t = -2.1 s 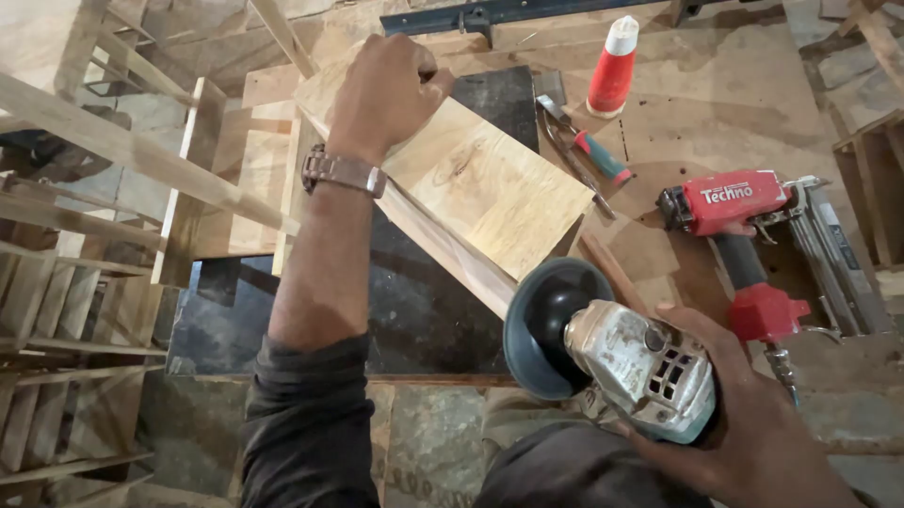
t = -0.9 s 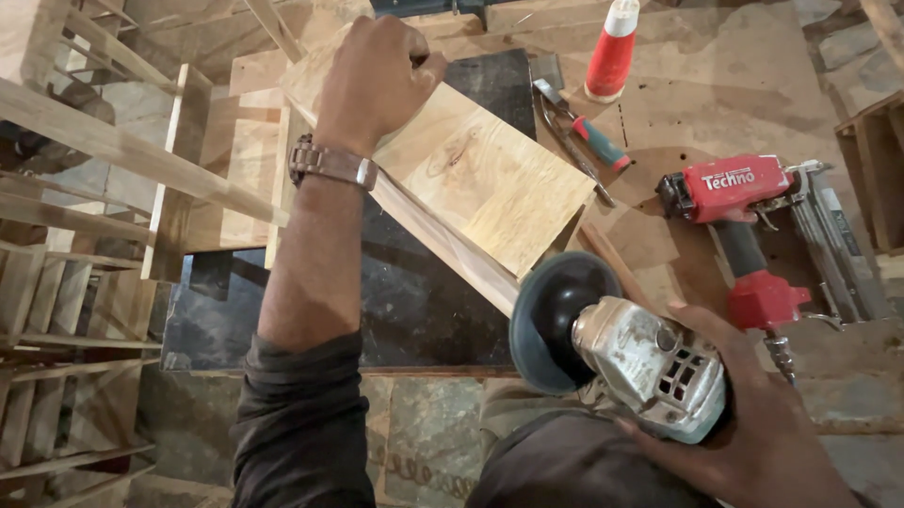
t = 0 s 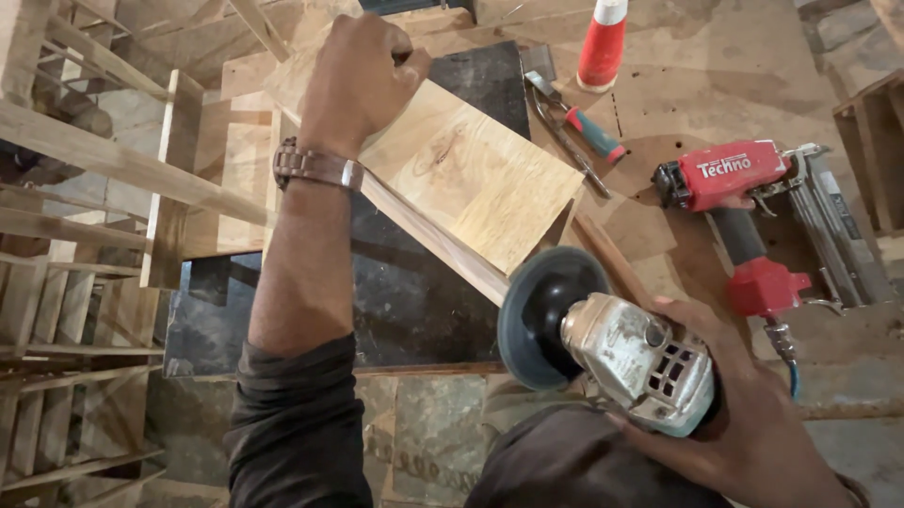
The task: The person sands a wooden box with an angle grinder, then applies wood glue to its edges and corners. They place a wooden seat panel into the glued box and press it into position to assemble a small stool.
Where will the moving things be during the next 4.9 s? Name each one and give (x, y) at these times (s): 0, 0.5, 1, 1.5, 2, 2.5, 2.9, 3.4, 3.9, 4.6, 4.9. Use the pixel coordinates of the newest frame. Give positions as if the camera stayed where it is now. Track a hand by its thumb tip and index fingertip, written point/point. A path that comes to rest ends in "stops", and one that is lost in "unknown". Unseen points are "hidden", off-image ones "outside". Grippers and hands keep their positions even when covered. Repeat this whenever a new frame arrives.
light wooden box: (431, 159) (429, 159) (428, 159) (425, 159) (418, 158) (414, 160) (413, 157) (414, 157) (415, 158) (413, 158) (438, 170)
angle grinder with sanding disc: (621, 353) (617, 353) (679, 355) (705, 305) (684, 269) (697, 267) (681, 265) (684, 267) (709, 272) (686, 280) (767, 319)
left hand: (423, 54)/(404, 61) (422, 53)/(406, 54) (423, 53)/(402, 58) (419, 53)/(400, 62) (418, 56)/(401, 60) (415, 56)/(397, 61) (415, 53)/(397, 59) (416, 52)/(398, 54) (417, 54)/(401, 59) (415, 51)/(397, 56) (348, 40)/(337, 26)
right hand: (620, 422)/(661, 301) (615, 417)/(657, 300) (648, 423)/(708, 328) (684, 368)/(742, 262) (672, 342)/(729, 206) (682, 341)/(745, 205) (669, 340)/(726, 203) (672, 343)/(728, 209) (689, 349)/(756, 215) (679, 354)/(737, 222) (720, 366)/(823, 281)

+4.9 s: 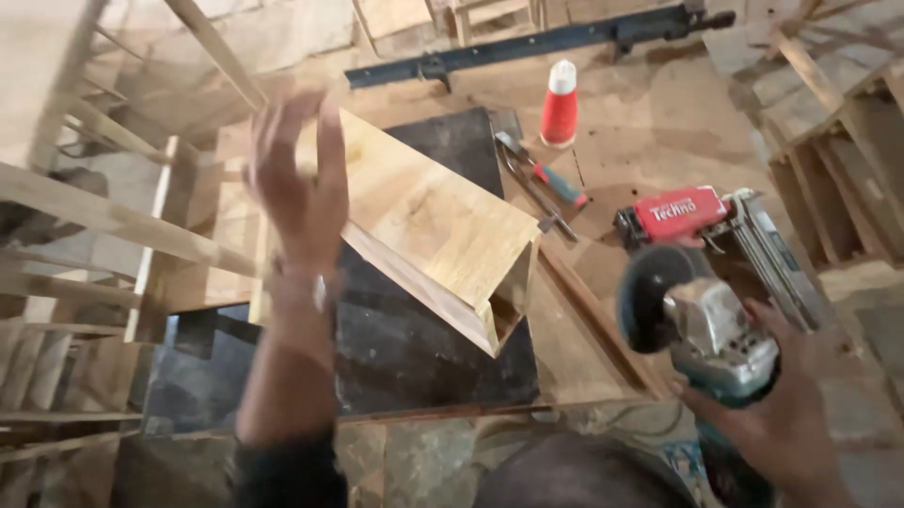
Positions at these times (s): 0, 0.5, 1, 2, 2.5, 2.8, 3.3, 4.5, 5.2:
light wooden box: (412, 214) (420, 205) (395, 269) (385, 241) (386, 251) (382, 253) (384, 252) (386, 259) (388, 252)
angle grinder with sanding disc: (709, 341) (732, 321) (730, 331) (703, 349) (643, 374) (606, 396) (599, 389) (632, 316) (608, 394)
left hand: (334, 108)/(325, 97) (513, 294)/(414, 265) (294, 317)/(300, 297) (293, 119)/(282, 106) (375, 166)/(353, 183) (370, 173)/(350, 190) (368, 174)/(349, 191) stops
right hand: (675, 387)/(751, 305) (684, 362)/(767, 306) (683, 370)/(749, 308) (671, 395)/(705, 333) (657, 440)/(672, 331) (631, 458)/(626, 343) (620, 450)/(618, 339) (627, 381)/(652, 269) (638, 446)/(635, 338)

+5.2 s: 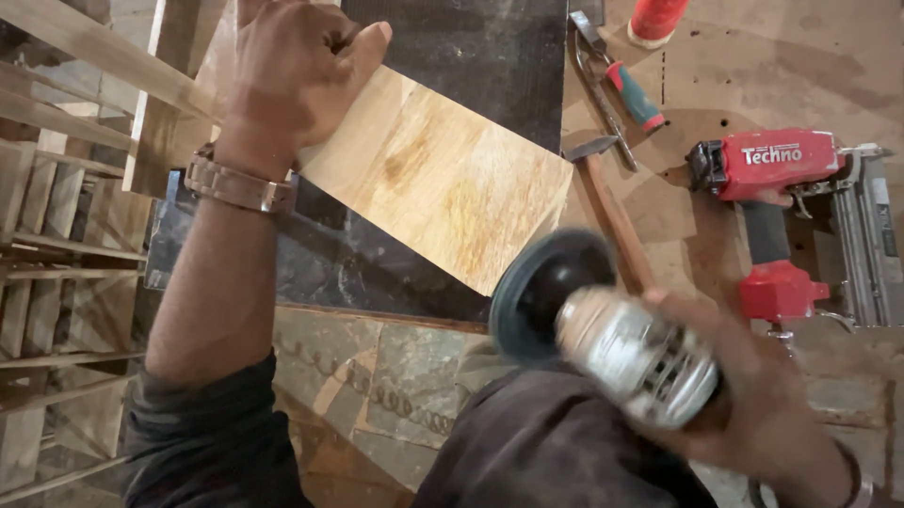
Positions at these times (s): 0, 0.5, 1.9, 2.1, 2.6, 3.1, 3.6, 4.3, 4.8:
light wooden box: (403, 144) (398, 147) (402, 146) (402, 147) (399, 151) (401, 151) (399, 146) (407, 148) (376, 294)
angle grinder with sanding disc: (621, 347) (689, 331) (618, 362) (632, 341) (667, 295) (716, 250) (649, 316) (669, 333) (676, 325)
left hand: (381, 36)/(357, 64) (384, 45)/(353, 73) (383, 43)/(349, 65) (381, 38)/(348, 69) (382, 43)/(352, 67) (389, 42)/(346, 74) (382, 33)/(353, 61) (307, 6)/outside (170, 244)/(197, 248)
right hand: (639, 404)/(672, 295) (649, 377)/(724, 307) (628, 435)/(660, 312) (628, 407)/(672, 293) (643, 370)/(707, 245) (671, 329)/(768, 204) (639, 385)/(696, 267) (642, 389)/(706, 301) (646, 371)/(700, 304)

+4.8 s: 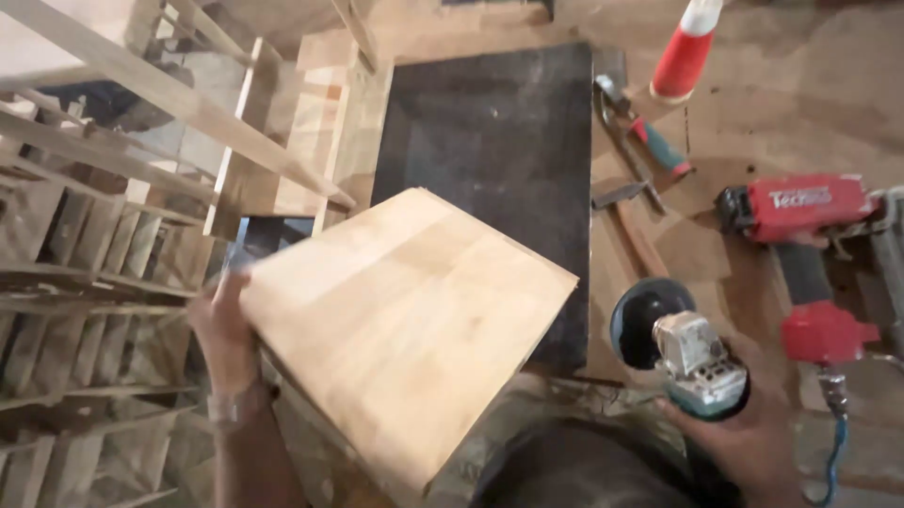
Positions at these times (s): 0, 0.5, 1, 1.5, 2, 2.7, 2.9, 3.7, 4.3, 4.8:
light wooden box: (407, 327) (466, 295) (499, 271) (546, 193) (453, 176) (447, 187) (448, 184) stops
angle grinder with sanding disc: (689, 360) (698, 355) (758, 427) (786, 406) (701, 367) (658, 377) (614, 380) (613, 352) (572, 387) (626, 343)
left hand: (239, 275)/(258, 279) (319, 292)/(330, 307) (453, 147)/(437, 173) (405, 77)/(422, 128) (320, 116)/(341, 94) (475, 107)/(447, 98) (479, 106)/(449, 102) (472, 106)/(458, 87) stops
right hand: (663, 405)/(712, 340) (661, 397)/(712, 344) (802, 470)/(834, 436) (786, 424)/(849, 377) (666, 416)/(749, 353) (625, 426)/(698, 341) (600, 437)/(655, 337) (593, 415)/(645, 316) (577, 450)/(607, 339) (604, 408)/(660, 305)

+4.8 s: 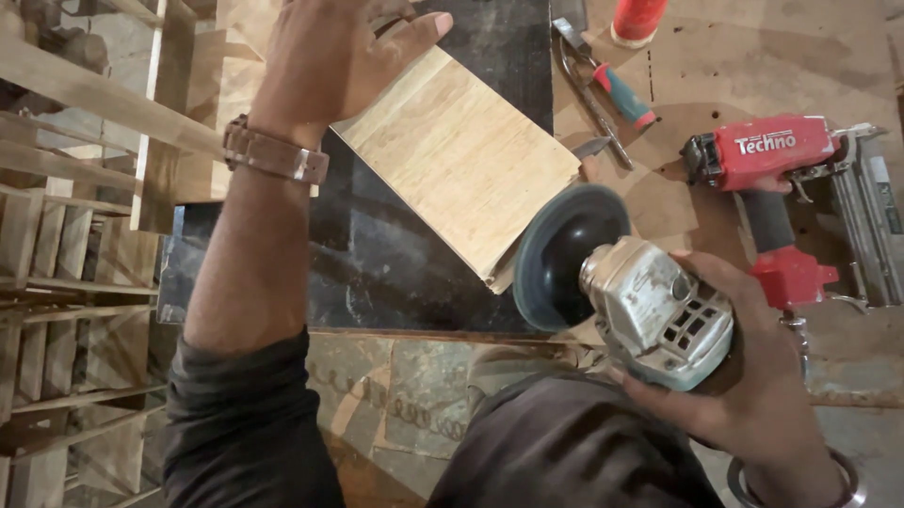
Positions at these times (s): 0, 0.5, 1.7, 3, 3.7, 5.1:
light wooden box: (420, 124) (419, 121) (410, 115) (360, 189) (321, 209) (351, 134)
angle grinder with sanding disc: (644, 305) (694, 267) (653, 291) (652, 256) (646, 281) (703, 261)
left hand: (432, 29)/(410, 6) (434, 24)/(412, 5) (437, 4)/outside (398, 106)/outside (413, 238)/(338, 75) (402, 99)/(376, 58)
right hand: (623, 381)/(684, 258) (656, 346)/(740, 222) (622, 371)/(697, 249) (651, 277)/(668, 221) (636, 325)/(685, 260) (656, 313)/(733, 244)

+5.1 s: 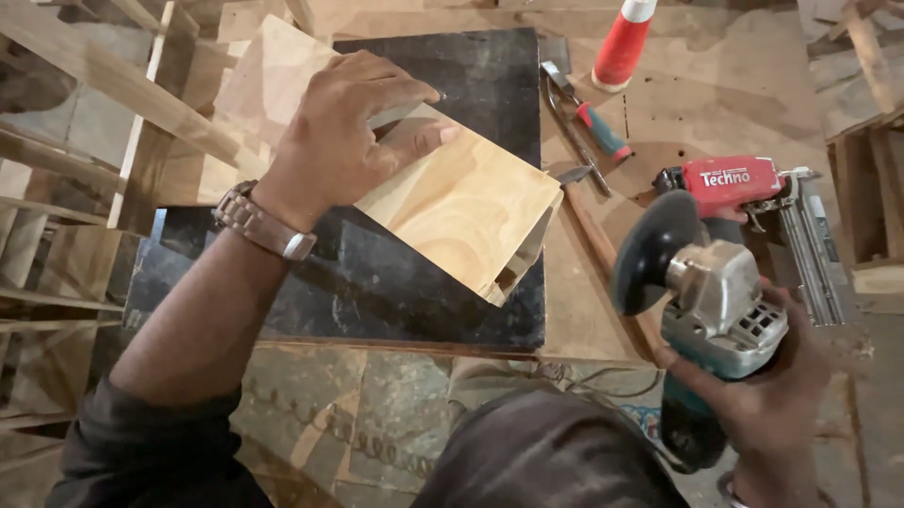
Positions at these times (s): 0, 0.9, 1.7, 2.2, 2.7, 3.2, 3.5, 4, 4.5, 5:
angle grinder with sanding disc: (712, 303) (665, 275) (668, 271) (671, 266) (672, 270) (679, 272) (674, 273) (690, 304) (698, 340) (624, 351)
left hand: (449, 135)/(427, 95) (442, 133)/(424, 102) (439, 128)/(423, 100) (432, 127)/(420, 98) (433, 127)/(419, 99) (432, 126)/(419, 99) (429, 128)/(418, 100) (427, 120)/(414, 102) (436, 102)/(410, 90) (451, 114)/(426, 102)
right hand: (670, 351)/(738, 288) (636, 344)/(713, 238) (642, 342)/(717, 226) (647, 338)/(723, 224) (656, 345)/(724, 225) (653, 347)/(725, 232) (644, 344)/(717, 232) (645, 367)/(733, 273) (652, 391)/(708, 335) (605, 413)/(665, 304)

